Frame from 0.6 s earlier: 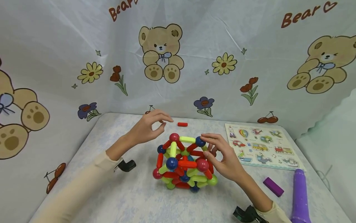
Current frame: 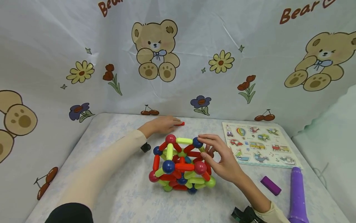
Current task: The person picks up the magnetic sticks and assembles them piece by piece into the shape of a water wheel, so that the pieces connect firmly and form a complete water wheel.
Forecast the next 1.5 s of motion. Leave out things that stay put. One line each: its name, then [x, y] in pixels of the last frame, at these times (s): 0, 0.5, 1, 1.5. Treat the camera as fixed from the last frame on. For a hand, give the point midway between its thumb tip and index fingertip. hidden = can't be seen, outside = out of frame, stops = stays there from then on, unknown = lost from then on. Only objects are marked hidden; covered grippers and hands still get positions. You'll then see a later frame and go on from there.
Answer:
red magnetic stick: [181, 124] [172, 127] [176, 121] [198, 159]
left hand: [181, 127] [175, 127] [180, 124] [200, 158]
right hand: [202, 148] [202, 149] [204, 146] [208, 143]

